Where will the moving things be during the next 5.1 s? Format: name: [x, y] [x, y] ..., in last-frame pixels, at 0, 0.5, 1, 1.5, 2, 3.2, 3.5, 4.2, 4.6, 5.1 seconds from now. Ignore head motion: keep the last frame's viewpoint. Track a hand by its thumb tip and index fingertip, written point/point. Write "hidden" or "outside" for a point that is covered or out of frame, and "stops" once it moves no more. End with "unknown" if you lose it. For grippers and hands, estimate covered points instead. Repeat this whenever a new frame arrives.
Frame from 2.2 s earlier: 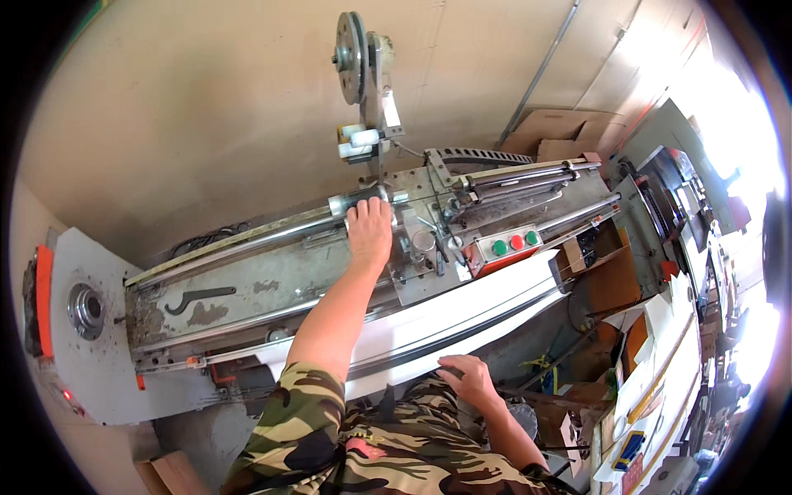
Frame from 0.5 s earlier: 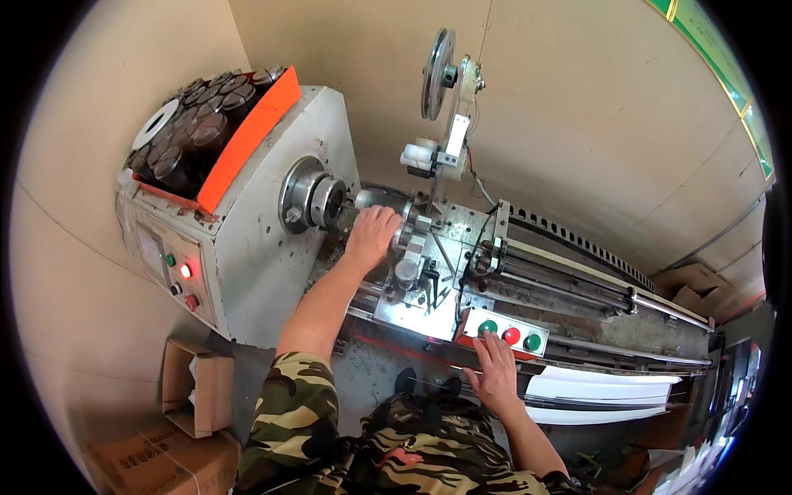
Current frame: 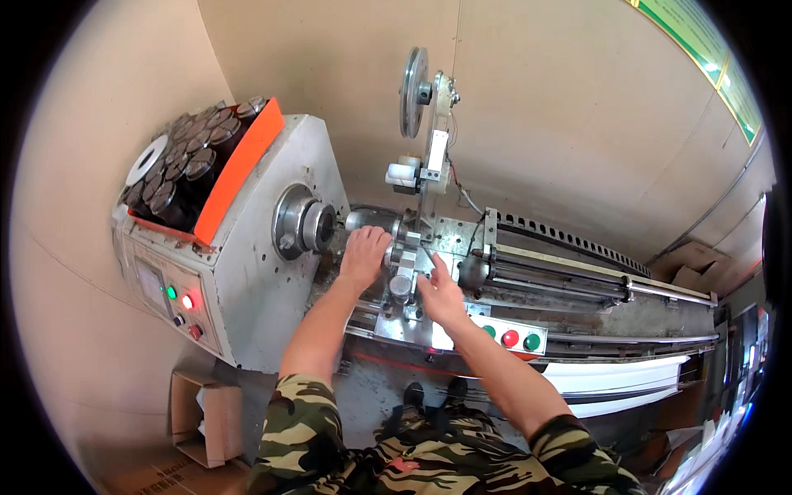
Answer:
metal sliding carriage with rollers and tape reel: [427, 257] [420, 245] [424, 243] [425, 244] [426, 244] [431, 245] [434, 245] [438, 248] stops
left hand: [378, 255]/[389, 237] [382, 261]/[381, 240] [384, 171]/[384, 167] [388, 171]/[389, 169] [389, 172]/[390, 170] [396, 176]/[398, 173] [399, 176]/[400, 173] [401, 179]/[402, 177] [355, 247]/[364, 218] [357, 240]/[368, 227]
right hand: [421, 277]/[440, 255] [399, 252]/[420, 244] [400, 254]/[420, 245] [402, 254]/[421, 246] [402, 255]/[423, 246] [410, 255]/[431, 247] [412, 256]/[433, 247] [417, 257]/[440, 250] [415, 254]/[437, 247] [411, 251]/[433, 244]

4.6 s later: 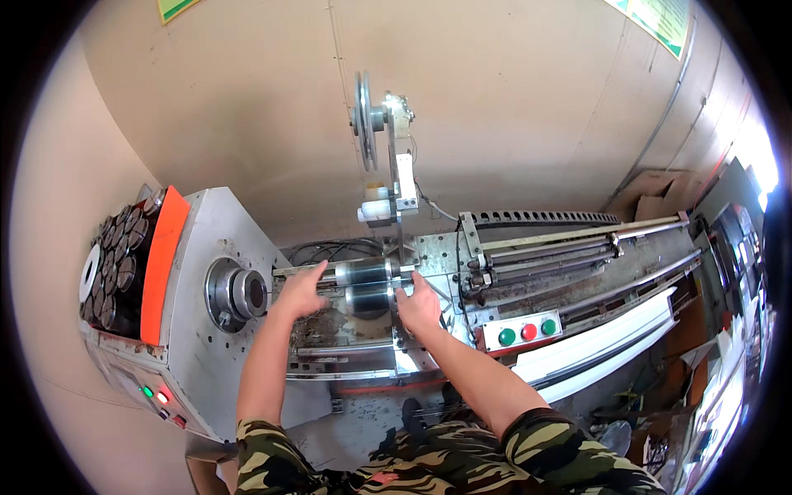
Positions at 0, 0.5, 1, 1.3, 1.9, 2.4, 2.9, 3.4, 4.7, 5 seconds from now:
metal sliding carriage with rollers and tape reel: [415, 272] [421, 273] [423, 272] [420, 272] [419, 270] [428, 270] [438, 271] [446, 268] [444, 260] [446, 261]
left hand: [325, 298]/[325, 262] [324, 289]/[332, 271] [318, 284]/[326, 268] [317, 282]/[325, 265] [316, 281]/[326, 262] [328, 287]/[333, 280] [350, 289]/[357, 266] [360, 288]/[366, 263] stops
right hand: [398, 289]/[416, 274] [394, 287]/[411, 272] [396, 286]/[406, 275] [397, 288]/[405, 273] [394, 287]/[406, 270] [402, 286]/[413, 274] [423, 283]/[438, 266] [432, 279]/[447, 263] [426, 281]/[436, 265] [427, 282]/[434, 265]

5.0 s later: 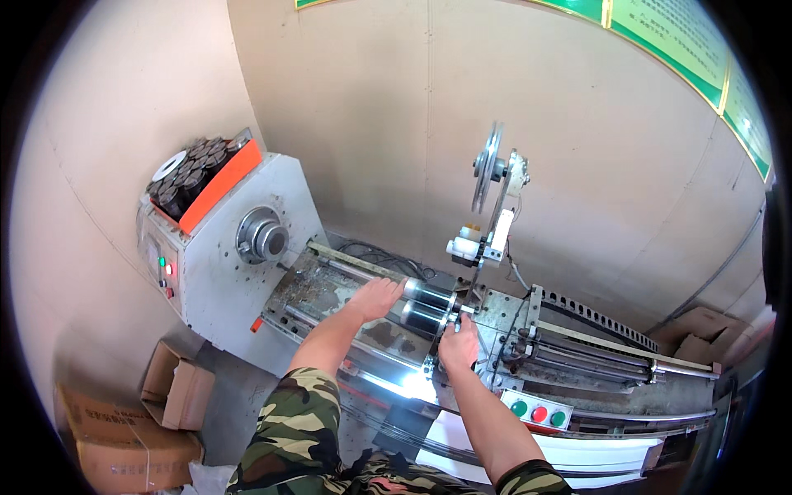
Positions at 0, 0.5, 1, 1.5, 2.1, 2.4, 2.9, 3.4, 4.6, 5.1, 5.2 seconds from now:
metal sliding carriage with rollers and tape reel: [476, 316] [474, 318] [476, 320] [479, 321] [481, 321] [483, 321] [486, 321] [487, 324] [496, 325] stops
left hand: [389, 298]/[404, 280] [392, 300]/[406, 282] [396, 299]/[412, 281] [401, 300]/[416, 282] [400, 300]/[415, 283] [400, 301]/[415, 283] [410, 304]/[416, 286] [413, 296]/[416, 289] [429, 302]/[431, 292] stops
right hand: [450, 325]/[465, 314] [454, 323]/[465, 316] [459, 324]/[470, 316] [462, 325]/[474, 318] [462, 327]/[473, 319] [463, 327]/[474, 319] [466, 328]/[476, 320] [468, 330]/[478, 321] [481, 331]/[490, 323] stops

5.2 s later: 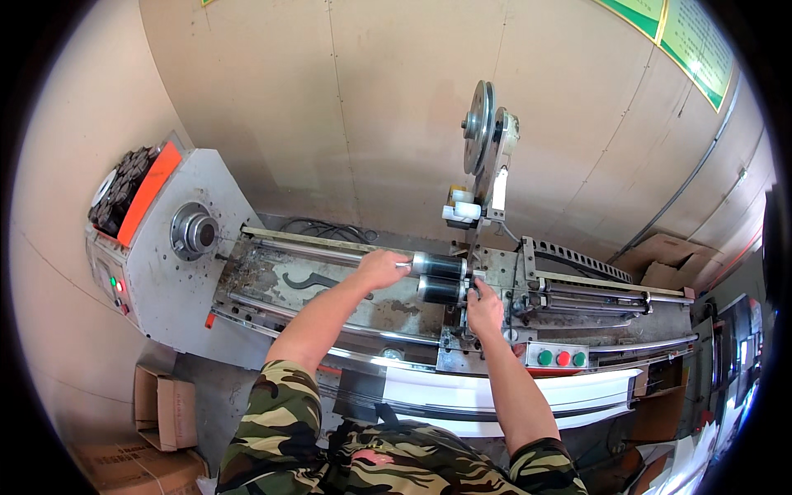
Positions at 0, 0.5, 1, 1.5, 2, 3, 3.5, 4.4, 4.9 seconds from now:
metal sliding carriage with rollers and tape reel: [485, 281] [483, 281] [481, 282] [484, 283] [488, 283] [498, 283] stops
left hand: [409, 269]/[409, 259] [409, 270]/[407, 261] [408, 270]/[406, 262] [412, 271]/[409, 262] [416, 272]/[415, 264] [428, 274]/[427, 264] [433, 275]/[432, 266] stops
right hand: [470, 291]/[477, 281] [470, 292]/[476, 282] [469, 291]/[475, 282] [472, 292]/[478, 282] [476, 292]/[481, 283] [486, 293]/[490, 285] stops

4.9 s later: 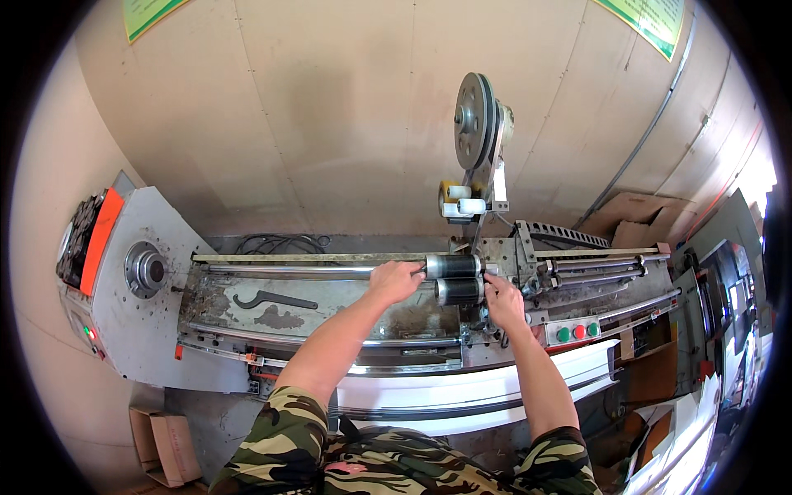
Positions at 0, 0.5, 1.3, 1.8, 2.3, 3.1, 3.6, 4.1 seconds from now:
thin dark rod: hidden hidden hidden hidden hidden [275, 270] [296, 281] [316, 298]
left hand: [423, 276]/[421, 267] [421, 276]/[421, 267] [421, 277]/[421, 267] [423, 277]/[423, 268] [424, 277]/[423, 269] [401, 278]/[396, 271] [263, 277]/[265, 275] [253, 294]/[251, 289]
right hand: [488, 285]/[488, 277] [487, 287]/[486, 279] [486, 290]/[482, 278] [487, 290]/[484, 278] [489, 288]/[489, 276] [426, 291]/[423, 273] [450, 277]/[450, 276] [390, 304]/[392, 299]

